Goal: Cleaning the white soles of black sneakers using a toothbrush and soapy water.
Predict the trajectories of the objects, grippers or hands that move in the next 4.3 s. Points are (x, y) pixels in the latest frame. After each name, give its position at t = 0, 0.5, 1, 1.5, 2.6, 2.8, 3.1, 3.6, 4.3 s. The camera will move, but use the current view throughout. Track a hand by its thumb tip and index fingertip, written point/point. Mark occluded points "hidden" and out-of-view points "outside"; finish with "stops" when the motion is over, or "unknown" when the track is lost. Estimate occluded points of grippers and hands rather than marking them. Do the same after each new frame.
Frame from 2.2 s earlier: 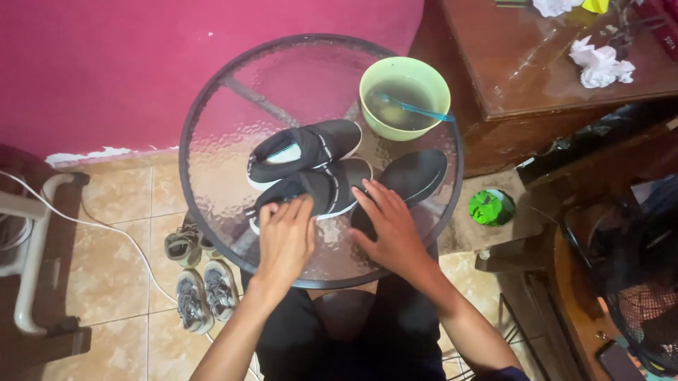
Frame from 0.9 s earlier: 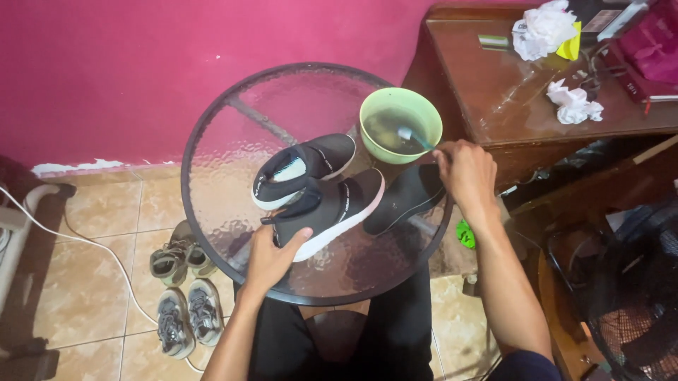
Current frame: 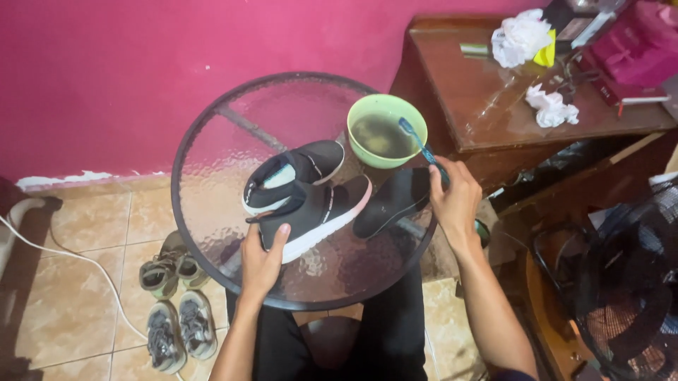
blue toothbrush: (423, 148) (414, 159) (415, 159) (430, 156) (330, 257) (336, 256) (325, 265) (331, 256) (327, 253)
left hand: (286, 225)/(276, 216) (284, 223)/(274, 213) (285, 226)/(269, 208) (280, 226)/(273, 212) (276, 227)/(271, 224) (277, 229)/(273, 226) (277, 229)/(273, 226) stops
right hand: (433, 170)/(434, 159) (427, 179)/(426, 169) (427, 180)/(427, 167) (437, 181)/(436, 169) (345, 268)/(346, 262) (347, 268)/(351, 267) (339, 276)/(342, 270) (348, 263)/(349, 255) (344, 260)/(345, 252)

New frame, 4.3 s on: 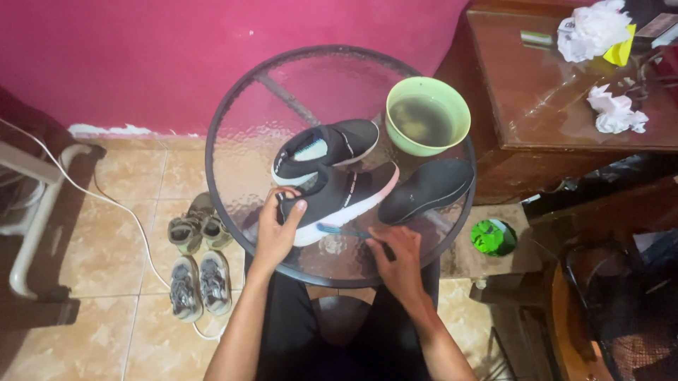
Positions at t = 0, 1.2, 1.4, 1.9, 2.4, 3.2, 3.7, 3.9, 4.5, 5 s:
black sneaker with white sole: (337, 200) (339, 187) (340, 184) (343, 184) (342, 183) (339, 189) stops
blue toothbrush: (350, 233) (368, 224) (358, 224) (351, 222) (362, 214) (345, 230) (336, 229) (345, 223) (330, 249) (342, 245)
left hand: (303, 201)/(296, 202) (309, 191)/(297, 188) (310, 190)/(298, 184) (316, 196)/(304, 176) (317, 195)/(307, 176) (314, 185)/(307, 188) (308, 189)/(303, 188) (308, 193)/(303, 178) (309, 197)/(304, 202) (312, 196)/(298, 212)
right hand: (366, 241)/(368, 234) (378, 235)/(382, 228) (372, 234)/(374, 226) (367, 231)/(369, 226) (378, 221)/(381, 219) (353, 235)/(356, 232) (351, 239)/(353, 235) (355, 242)/(360, 236) (343, 270)/(344, 258) (355, 258)/(358, 261)

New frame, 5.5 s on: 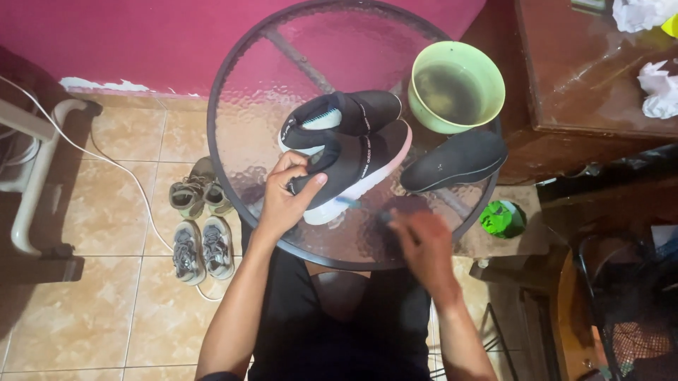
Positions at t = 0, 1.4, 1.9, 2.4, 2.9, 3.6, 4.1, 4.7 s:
blue toothbrush: (367, 208) (386, 207) (343, 219) (350, 219) (340, 225) (354, 211) (337, 228) (338, 229)
left hand: (326, 174)/(308, 191) (327, 177)/(309, 191) (328, 177)/(309, 192) (309, 164)/(305, 195) (313, 163)/(306, 195) stops
right hand: (387, 225)/(389, 219) (405, 206)/(403, 200) (362, 219)/(363, 211) (368, 226)/(372, 221) (358, 231)/(362, 224) (378, 220)/(383, 215) (357, 233)/(361, 226) (359, 232)/(364, 227)

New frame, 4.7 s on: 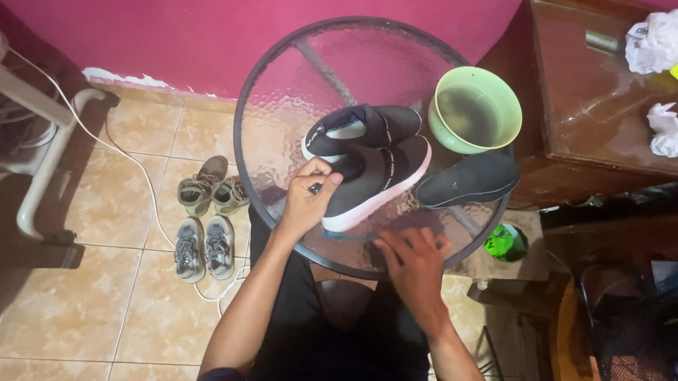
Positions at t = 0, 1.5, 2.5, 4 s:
black sneaker with white sole: (371, 181) (373, 178) (373, 177) (387, 190)
blue toothbrush: (355, 237) (373, 228) (370, 225) (369, 232)
left hand: (341, 174)/(329, 201) (341, 166)/(332, 192) (340, 165)/(330, 190) (358, 310)/(351, 292)
right hand: (375, 242)/(381, 237) (388, 236)/(394, 231) stops

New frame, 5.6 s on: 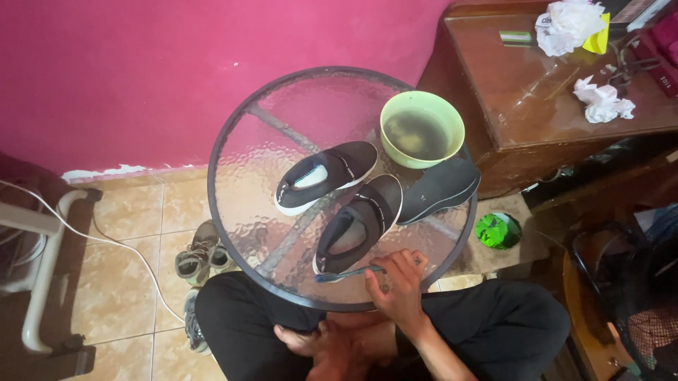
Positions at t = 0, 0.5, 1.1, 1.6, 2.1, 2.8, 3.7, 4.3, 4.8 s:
black sneaker with white sole: (359, 224) (359, 224) (359, 224) (362, 219) (363, 225) (351, 210) (352, 212) (355, 188) (355, 189)
blue toothbrush: (350, 274) (347, 276) (346, 279) (362, 272) (366, 275) (361, 250) (347, 270) (361, 235) (361, 230)
right hand: (367, 268)/(372, 269) (364, 271)/(370, 269) (366, 273)/(371, 270) (380, 268)/(380, 260) (383, 272)/(383, 266) (373, 263)/(373, 260) (371, 266)/(373, 260) (374, 243)/(374, 240) (373, 236)/(374, 235)

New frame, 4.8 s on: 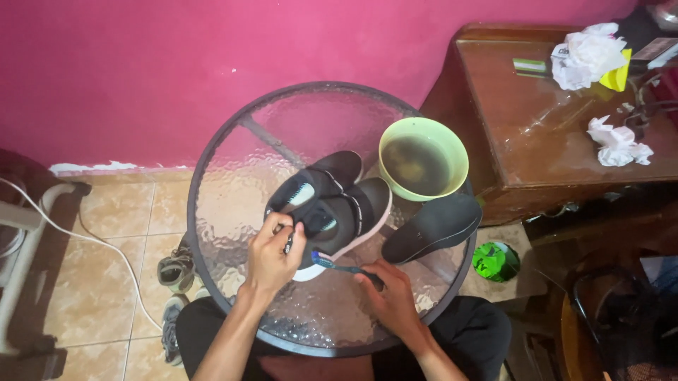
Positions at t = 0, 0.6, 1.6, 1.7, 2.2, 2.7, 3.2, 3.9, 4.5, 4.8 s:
black sneaker with white sole: (341, 223) (329, 184) stops
blue toothbrush: (344, 268) (326, 234) (338, 222) (337, 226) (330, 232) (328, 231) (342, 221) (346, 214) (340, 222) (343, 217)
left hand: (300, 227)/(292, 243) (295, 182)/(290, 201) (307, 185)/(295, 205) (304, 179)/(295, 206) (293, 176)/(294, 204) (305, 175)/(298, 201) (306, 178)/(296, 203) (305, 176)/(295, 202) (304, 174)/(296, 201) (302, 180)/(294, 202)
right hand: (356, 277)/(358, 273) (342, 245)/(343, 237) (357, 230)/(357, 227) (360, 229)/(360, 224) (349, 239)/(353, 236) (350, 231)/(351, 225) (358, 231)/(358, 224) (358, 227)/(358, 221) (365, 226)/(367, 223) (364, 221)/(368, 220)

